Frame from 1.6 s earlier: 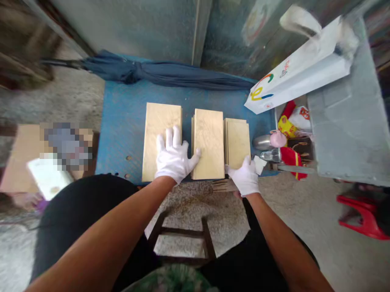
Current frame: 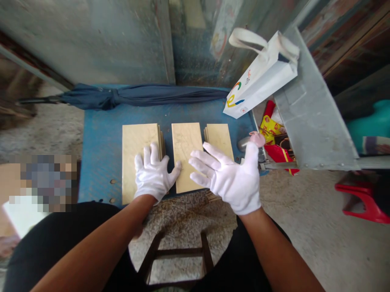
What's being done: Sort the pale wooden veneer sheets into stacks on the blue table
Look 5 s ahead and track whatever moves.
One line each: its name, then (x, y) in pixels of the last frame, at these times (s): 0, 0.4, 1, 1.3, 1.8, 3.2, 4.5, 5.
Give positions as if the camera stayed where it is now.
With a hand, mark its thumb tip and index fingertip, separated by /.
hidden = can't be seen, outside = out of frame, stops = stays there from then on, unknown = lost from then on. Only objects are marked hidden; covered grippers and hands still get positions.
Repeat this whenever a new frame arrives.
pale wooden veneer sheet: hidden hidden hidden hidden hidden (225, 194) (225, 181) (226, 180)
right hand: (251, 142)/(208, 147) (231, 141)/(193, 147) (236, 153)/(204, 158) (243, 158)/(210, 164) (231, 185)/(241, 174) (214, 196)/(241, 182) (214, 156)/(234, 143) (209, 153)/(233, 142)

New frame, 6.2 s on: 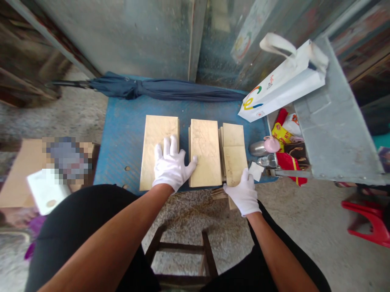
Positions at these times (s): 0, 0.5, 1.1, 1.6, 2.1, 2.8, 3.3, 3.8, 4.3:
pale wooden veneer sheet: (236, 174) (237, 156) (234, 148) stops
pale wooden veneer sheet: hidden hidden hidden hidden hidden hidden (233, 194) (249, 192) (245, 170)
right hand: (226, 184)/(247, 168) (227, 163)/(245, 153) (221, 159)/(242, 146) (222, 161)/(242, 147) (240, 182)/(262, 175) (219, 194)/(252, 189) (223, 193)/(250, 188) (248, 185)/(283, 178) (238, 148)/(264, 136)

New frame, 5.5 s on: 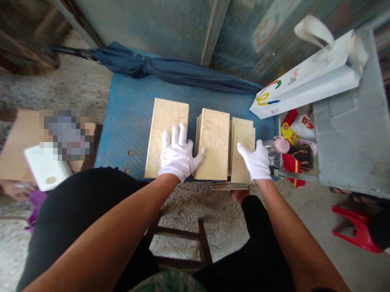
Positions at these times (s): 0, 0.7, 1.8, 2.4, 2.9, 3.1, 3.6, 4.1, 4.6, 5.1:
pale wooden veneer sheet: (243, 153) (244, 154) (244, 145) (244, 145) (244, 145) (244, 145) (244, 145) (244, 145) hidden hidden
pale wooden veneer sheet: hidden hidden hidden hidden (238, 189) (242, 193) (248, 177) (255, 158) (248, 147) (246, 146)
right hand: (239, 145)/(257, 142) (229, 172)/(250, 163) (246, 179)/(264, 173) (221, 186)/(253, 185) (222, 187)/(254, 186) (230, 190)/(263, 186) unknown

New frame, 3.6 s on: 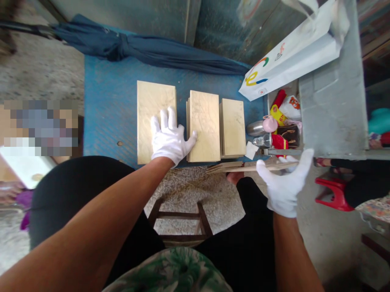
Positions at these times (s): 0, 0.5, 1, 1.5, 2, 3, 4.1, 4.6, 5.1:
pale wooden veneer sheet: (238, 155) (243, 135) (238, 128) (235, 127) (234, 125) (234, 125) (234, 125) (234, 125) hidden
pale wooden veneer sheet: hidden hidden hidden hidden hidden (230, 167) (255, 153) hidden hidden

